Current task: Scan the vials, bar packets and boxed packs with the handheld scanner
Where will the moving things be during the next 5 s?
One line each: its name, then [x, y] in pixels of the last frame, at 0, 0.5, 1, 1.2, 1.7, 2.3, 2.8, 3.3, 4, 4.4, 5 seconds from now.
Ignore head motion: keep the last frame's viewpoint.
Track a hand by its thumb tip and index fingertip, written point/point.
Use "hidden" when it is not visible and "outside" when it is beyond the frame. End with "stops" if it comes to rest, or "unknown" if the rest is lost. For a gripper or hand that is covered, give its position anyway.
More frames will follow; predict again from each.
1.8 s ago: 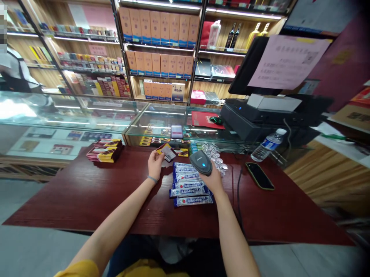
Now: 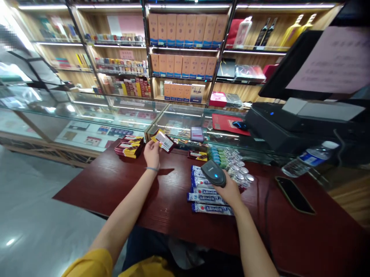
gray handheld barcode scanner: [213, 174] [217, 174] [220, 174] [220, 174] [225, 172] [228, 169] [226, 170] [224, 169] [216, 172] [208, 177] [210, 175]
yellow and maroon snack pack: [164, 141] [134, 141] [136, 142] [135, 143] [133, 140] stops
yellow and maroon snack pack: [198, 155] [198, 155] [198, 155] [198, 155] [198, 155] [198, 155] [200, 157] [194, 155] [177, 151] stops
left hand: [158, 141]/[155, 140] [131, 140]/[134, 139] [136, 146]/[136, 143] [136, 145]/[137, 143] [152, 140]/[154, 137] [194, 158]/[199, 155] [198, 160]/[197, 160] [189, 158]/[191, 156] [177, 156]/[174, 153] [176, 155]/[173, 153] [175, 154]/[172, 155]
right hand: [213, 182]/[215, 171] [215, 181]/[218, 170] [216, 181]/[219, 172] [216, 181]/[220, 172] [220, 179]/[227, 167] [224, 178]/[229, 166] [222, 178]/[227, 167] [221, 179]/[226, 166] [215, 181]/[219, 169] [209, 187]/[208, 173] [211, 186]/[211, 172]

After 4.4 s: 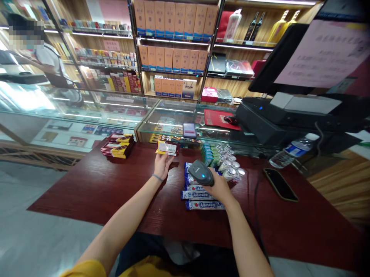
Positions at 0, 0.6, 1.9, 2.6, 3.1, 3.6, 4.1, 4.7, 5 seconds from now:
gray handheld barcode scanner: [201, 173] [203, 172] [208, 170] [214, 168] [229, 185] [242, 207] [235, 198] [206, 168] [204, 175]
yellow and maroon snack pack: [167, 148] [168, 148] [119, 146] stops
blue and white bar packet: hidden hidden hidden hidden [198, 169] [202, 172] [187, 160] [169, 151] [171, 150]
left hand: [168, 153]/[165, 150] [167, 152]/[164, 153] [114, 152]/[120, 150] [121, 153]/[123, 144] [179, 176]/[183, 169] [199, 184]/[203, 177] [185, 168]/[186, 163] [169, 156]/[170, 153] [170, 157]/[171, 153]
right hand: [203, 183]/[202, 169] [204, 182]/[204, 168] [206, 179]/[210, 166] [211, 175]/[216, 162] [225, 195]/[229, 181] [238, 217]/[243, 202] [231, 207]/[237, 195] [208, 180]/[208, 164] [205, 183]/[204, 170]

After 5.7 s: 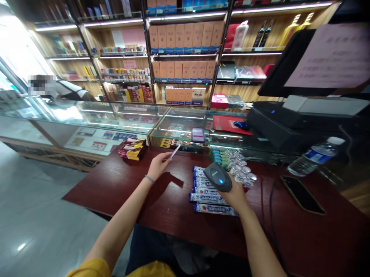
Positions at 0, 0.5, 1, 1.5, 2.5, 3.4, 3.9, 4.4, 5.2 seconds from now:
gray handheld barcode scanner: [218, 177] [221, 178] [223, 176] [224, 176] [232, 170] [228, 172] [210, 180] stops
blue and white bar packet: [175, 152] [137, 169] [136, 165] [136, 163] [133, 162] stops
blue and white bar packet: hidden hidden hidden [202, 170] [213, 172] [189, 160] [180, 157] [168, 155] [167, 152]
left hand: [171, 160]/[172, 154] [126, 170]/[132, 166] [126, 166]/[132, 162] [125, 166]/[132, 161] [204, 175]/[207, 173] [181, 164]/[183, 162] [180, 164]/[180, 161] [173, 158]/[169, 160] [171, 155]/[168, 157]
right hand: [218, 187]/[218, 173] [217, 187]/[219, 175] [218, 184]/[223, 171] [218, 183]/[223, 172] [227, 180]/[230, 168] [223, 182]/[229, 169] [212, 191]/[211, 174] stops

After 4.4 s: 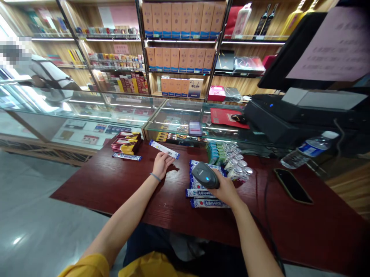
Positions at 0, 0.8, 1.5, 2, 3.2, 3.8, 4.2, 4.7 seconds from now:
gray handheld barcode scanner: [206, 175] [208, 175] [211, 174] [213, 173] [217, 171] [230, 166] stops
blue and white bar packet: [164, 149] [163, 146] [129, 157] [129, 158] [130, 159] [127, 158] stops
blue and white bar packet: hidden hidden hidden hidden hidden [210, 177] [209, 176] [196, 160]
left hand: [169, 152]/[166, 154] [168, 149]/[164, 151] [119, 160]/[122, 159] [119, 162]/[123, 162] [121, 162]/[125, 161] [200, 179]/[203, 174] [206, 182]/[207, 177] [195, 165]/[196, 164]
right hand: [208, 185]/[206, 170] [209, 186]/[207, 169] [211, 183]/[212, 169] [211, 183]/[212, 170] [214, 180]/[216, 167] [224, 175]/[228, 162] stops

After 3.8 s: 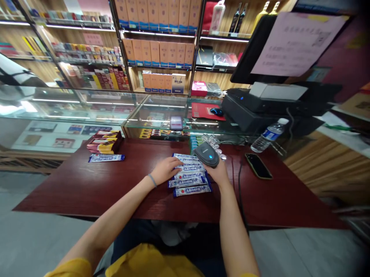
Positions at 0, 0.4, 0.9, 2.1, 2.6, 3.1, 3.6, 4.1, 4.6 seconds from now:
gray handheld barcode scanner: [207, 155] [205, 155] [207, 155] [189, 162] [186, 165] [191, 163] [192, 161] [194, 161] [197, 159]
blue and white bar packet: [190, 167] [190, 166] [176, 153] [159, 151] [158, 151] [148, 140] [112, 158] [108, 159] [108, 159]
left hand: [181, 169]/[183, 165] [187, 172]/[189, 167] [175, 157]/[177, 157] [157, 153]/[158, 152] [156, 154]/[156, 153] [144, 147]/[144, 146] [101, 161]/[104, 161] [99, 163]/[104, 162] [101, 164]/[104, 161]
right hand: [202, 163]/[205, 152] [201, 164]/[205, 152] [201, 163]/[206, 151] [190, 171]/[190, 158] [188, 175]/[185, 161] [191, 170]/[191, 158] [192, 169]/[193, 159] [193, 169]/[194, 160] [194, 168]/[196, 160]

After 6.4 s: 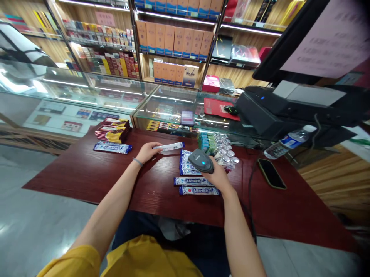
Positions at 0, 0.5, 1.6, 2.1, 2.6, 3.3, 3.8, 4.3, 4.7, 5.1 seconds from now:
gray handheld barcode scanner: [201, 161] [197, 164] [202, 161] [191, 165] [197, 163] [220, 157] [220, 156] [221, 154] [203, 160] [204, 160]
blue and white bar packet: [169, 147] [168, 144] [117, 151] [113, 153] stops
blue and white bar packet: hidden hidden hidden hidden hidden [199, 166] [199, 167] [186, 145] [179, 140] [179, 140]
left hand: [163, 149]/[163, 148] [161, 147]/[161, 146] [103, 152]/[105, 153] [102, 154]/[106, 154] [106, 155]/[110, 151] [189, 165]/[191, 162] [193, 169]/[194, 167] [177, 148]/[179, 148] [172, 146]/[174, 143] [172, 146]/[174, 143]
right hand: [201, 171]/[201, 158] [199, 174]/[197, 161] [201, 170]/[202, 158] [194, 173]/[193, 159] [197, 171]/[198, 158] [217, 166]/[217, 159] [218, 166]/[217, 159] [216, 163]/[219, 153] [203, 171]/[204, 157] [203, 170]/[204, 158]

